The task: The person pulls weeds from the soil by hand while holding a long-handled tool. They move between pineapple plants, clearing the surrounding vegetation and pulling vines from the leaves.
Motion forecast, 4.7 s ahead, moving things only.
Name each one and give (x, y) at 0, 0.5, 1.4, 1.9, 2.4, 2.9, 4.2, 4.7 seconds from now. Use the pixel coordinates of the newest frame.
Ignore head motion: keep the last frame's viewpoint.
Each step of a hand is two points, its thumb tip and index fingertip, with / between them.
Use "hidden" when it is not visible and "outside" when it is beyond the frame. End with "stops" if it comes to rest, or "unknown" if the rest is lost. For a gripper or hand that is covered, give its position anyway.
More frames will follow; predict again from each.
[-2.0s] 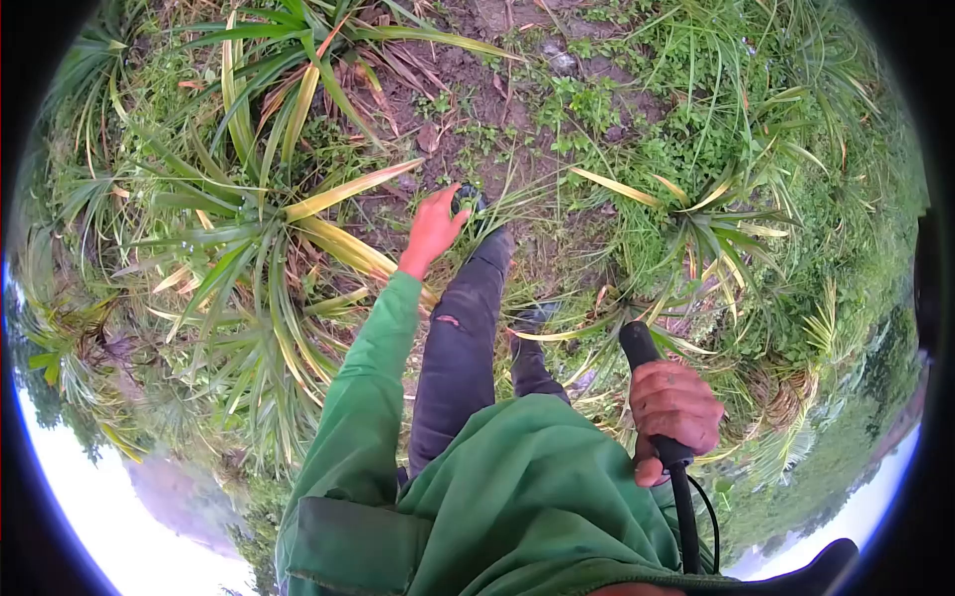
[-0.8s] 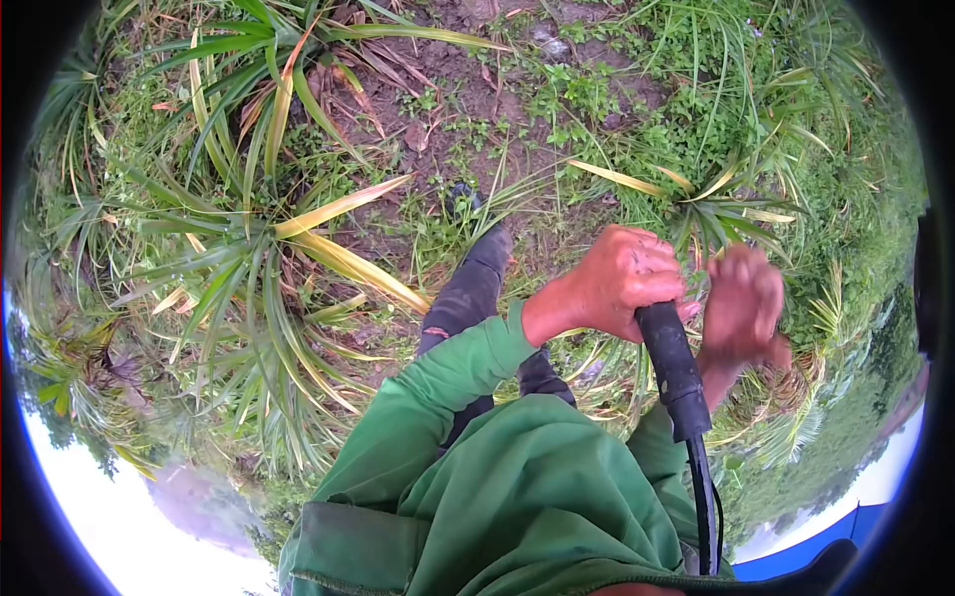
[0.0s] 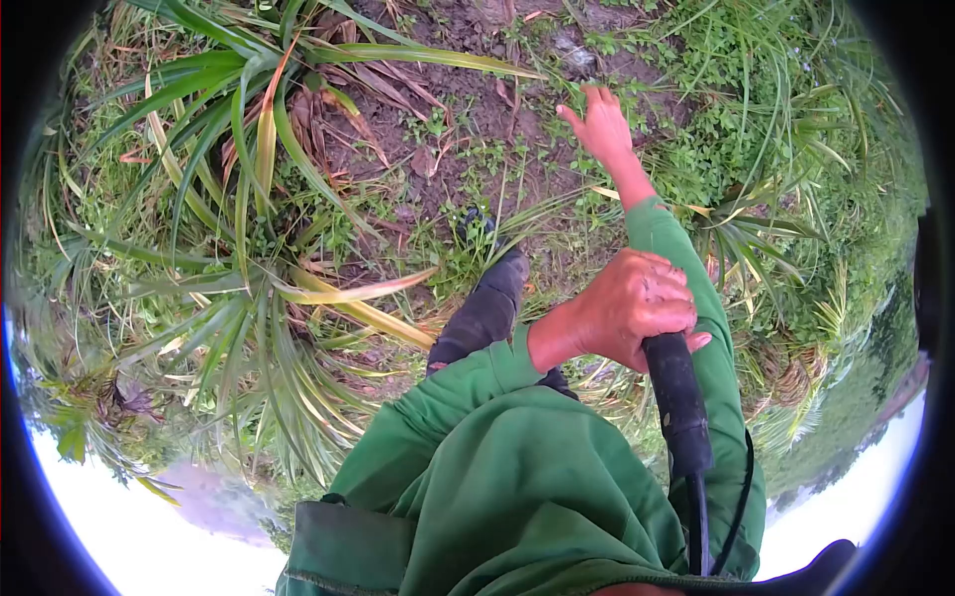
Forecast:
blue umbrella with black handle: (683, 425) (655, 380) (658, 381) (667, 391) (672, 389) (681, 391) (688, 411) (677, 418)
left hand: (698, 334)/(671, 329) (658, 282)/(623, 270) (660, 284)/(628, 277) (659, 292)/(640, 288) (666, 298)/(640, 291) (672, 303)/(650, 294) (670, 349)/(667, 332) (649, 365)/(659, 345)
right hand: (560, 107)/(585, 85) (560, 108)/(562, 108) (569, 119)/(572, 110) (572, 138)/(578, 113) (606, 148)/(610, 145) (556, 251)/(566, 250) (552, 297)/(562, 292) (585, 194)/(606, 189)

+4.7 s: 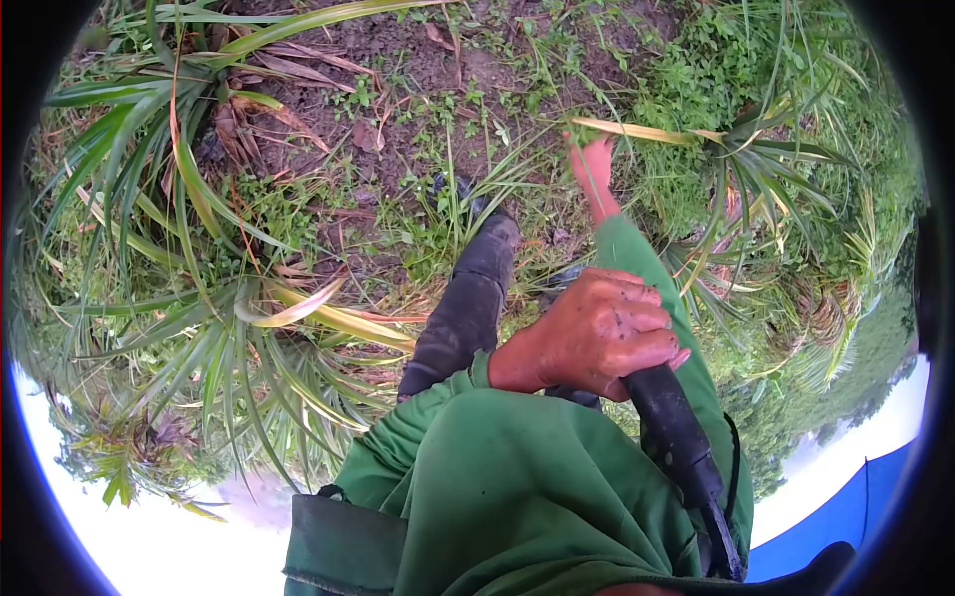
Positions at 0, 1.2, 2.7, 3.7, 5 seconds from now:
blue umbrella with black handle: (688, 454) (679, 419) (700, 416) (689, 411) (675, 446)
weed clump with dark roots: hidden (635, 107) (610, 178) hidden hidden
left hand: (651, 374)/(664, 348) (657, 322)/(634, 322) (642, 366)/(671, 348) (666, 333)/(649, 330) (646, 373)/(646, 363)
right hand: (568, 134)/(593, 124) (617, 121)/(633, 110) (598, 214)/(601, 215) (637, 112)/(641, 99) (583, 113)/(589, 115)

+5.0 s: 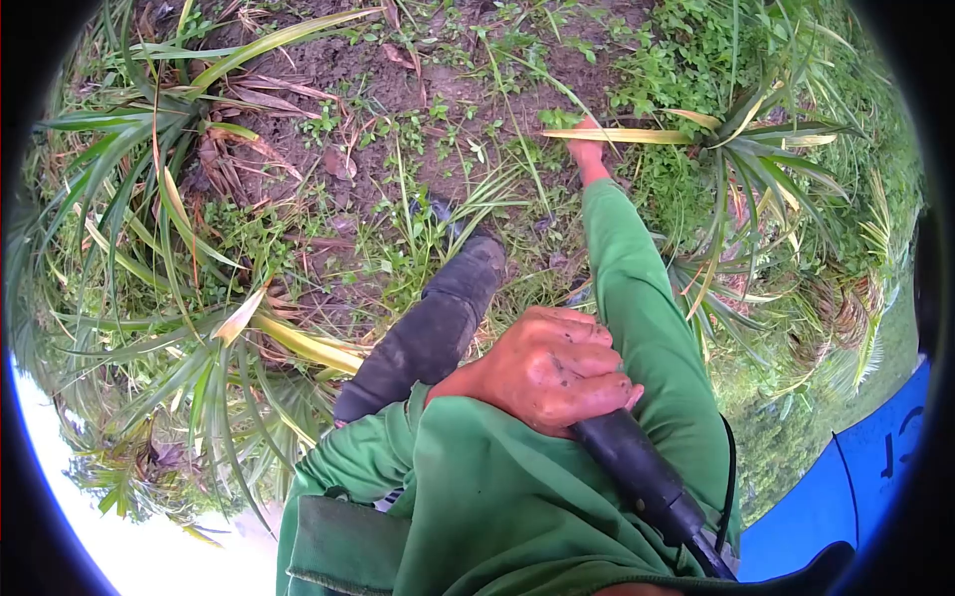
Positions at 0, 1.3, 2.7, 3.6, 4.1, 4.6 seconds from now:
blue umbrella with black handle: (660, 496) (648, 488) (662, 478) (693, 530) (692, 595) outside
left hand: (619, 400)/(616, 387) (586, 394)/(598, 375) (589, 377)/(597, 362) (621, 457)/(652, 438) (694, 533)/(673, 529) (684, 497)/(641, 501)
right hand: (566, 125)/(573, 126) (535, 69)/(541, 59) (508, 45)/(512, 50) (567, 249)/(578, 238) (583, 248)/(593, 233) (484, 86)/(514, 53)

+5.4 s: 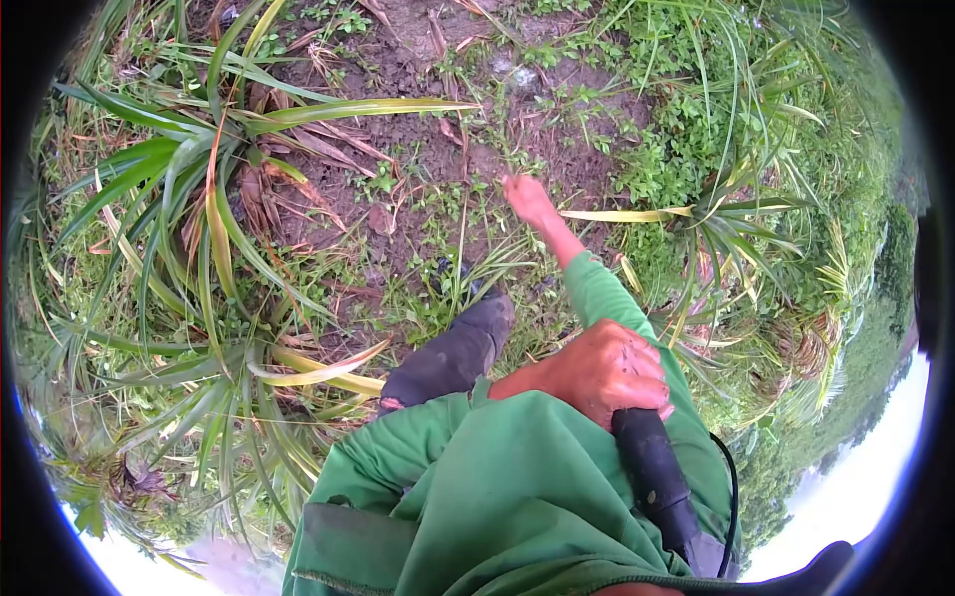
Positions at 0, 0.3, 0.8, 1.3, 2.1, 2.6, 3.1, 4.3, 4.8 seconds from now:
blue umbrella with black handle: (666, 501) (655, 501) (657, 491) (671, 512) (744, 595) hidden outside (704, 579) (681, 484)
left hand: (651, 405)/(630, 401) (644, 405)/(624, 399) (643, 404)/(628, 395) (667, 438)/(660, 429) (754, 552)/(776, 536) outside (745, 593)/(776, 574) (650, 335)/(655, 307) (625, 282)/(632, 261)
right hand: (502, 177)/(509, 194) (551, 118)/(559, 94) (519, 163)/(523, 167) (551, 294)/(556, 270) (746, 580)/(779, 566) unknown

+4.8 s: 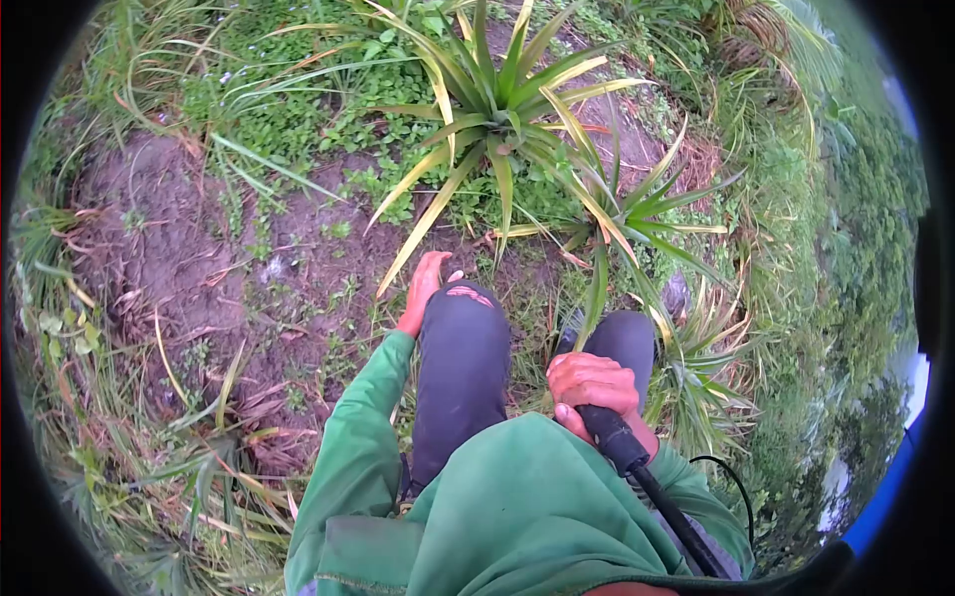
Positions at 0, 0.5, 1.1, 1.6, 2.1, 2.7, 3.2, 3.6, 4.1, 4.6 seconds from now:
blue umbrella with black handle: (618, 441) (574, 384) (586, 373) (589, 371) (590, 376) (593, 373) (590, 376) (596, 390) (597, 398) (610, 397)
small-leaved weed clump: hidden (514, 189) (514, 189) (531, 193) (526, 197) (526, 198) (539, 218) (513, 241) (511, 289) (530, 292)
left hand: (462, 274)/(449, 255) (498, 226)/(489, 195) (524, 214)/(512, 176) (517, 207)/(513, 182) (506, 210)/(505, 194) (503, 212)/(505, 196) (500, 245)/(502, 233) (489, 259)/(497, 240) (499, 306)/(513, 286) (505, 296)/(526, 257)
right hand: (557, 401)/(565, 402) (531, 350)/(536, 351) (553, 343)/(557, 346) (559, 341)/(562, 345) (558, 344)/(562, 351) (557, 343)/(563, 351) (552, 348)/(556, 357) (565, 355)/(569, 364) (567, 358)/(572, 366) (589, 359)/(589, 368)

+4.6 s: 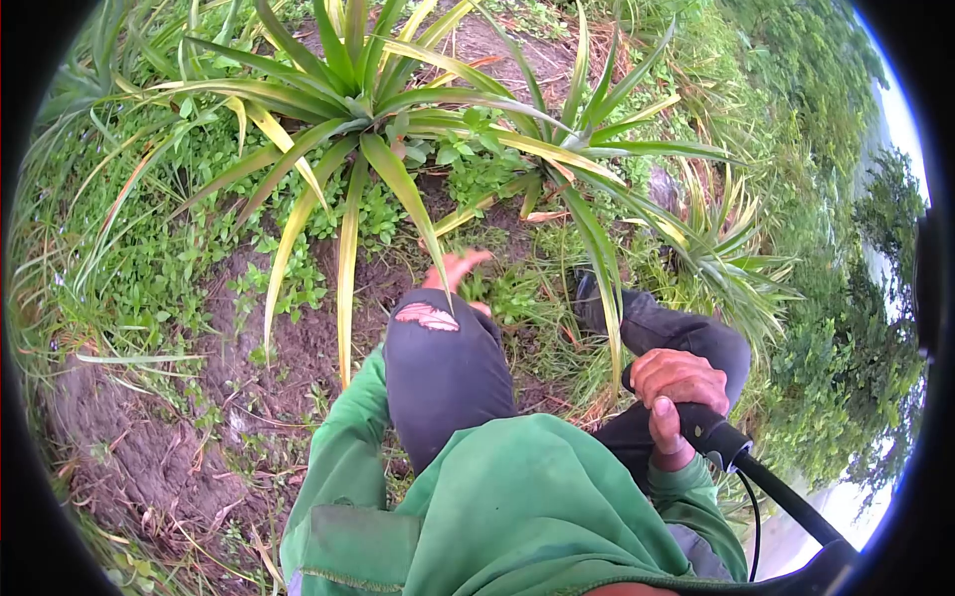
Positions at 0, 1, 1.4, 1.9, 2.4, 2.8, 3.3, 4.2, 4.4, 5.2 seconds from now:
blue umbrella with black handle: (715, 437) (740, 400) (745, 406) (746, 417) (751, 407) (743, 426) (730, 457) (712, 490) (710, 489) (705, 497)
broad-leaved green weed: (475, 153) (489, 153) (501, 169) (515, 170) (530, 187) (506, 197) (488, 204) hidden hidden hidden
small leafy weed sprig: hidden hidden hidden hidden hidden hidden (384, 194) (431, 256) (419, 250) (419, 250)
left hand: (488, 317)/(486, 255) (482, 183)/(481, 166) (487, 192)/(488, 182) (491, 195)/(486, 169) (496, 206)/(496, 192) (468, 216)/(474, 202) (397, 203)/(393, 191) (430, 290)/(418, 269) (422, 278)/(391, 240) (339, 207)/(325, 200)
right hand: (663, 400)/(662, 400) (690, 373)/(689, 375) (697, 379)/(695, 380) (701, 392)/(696, 390) (706, 383)/(700, 384) (696, 404)/(691, 401) (667, 430)/(666, 429) (655, 463)/(655, 455) (651, 460)/(653, 454) unknown

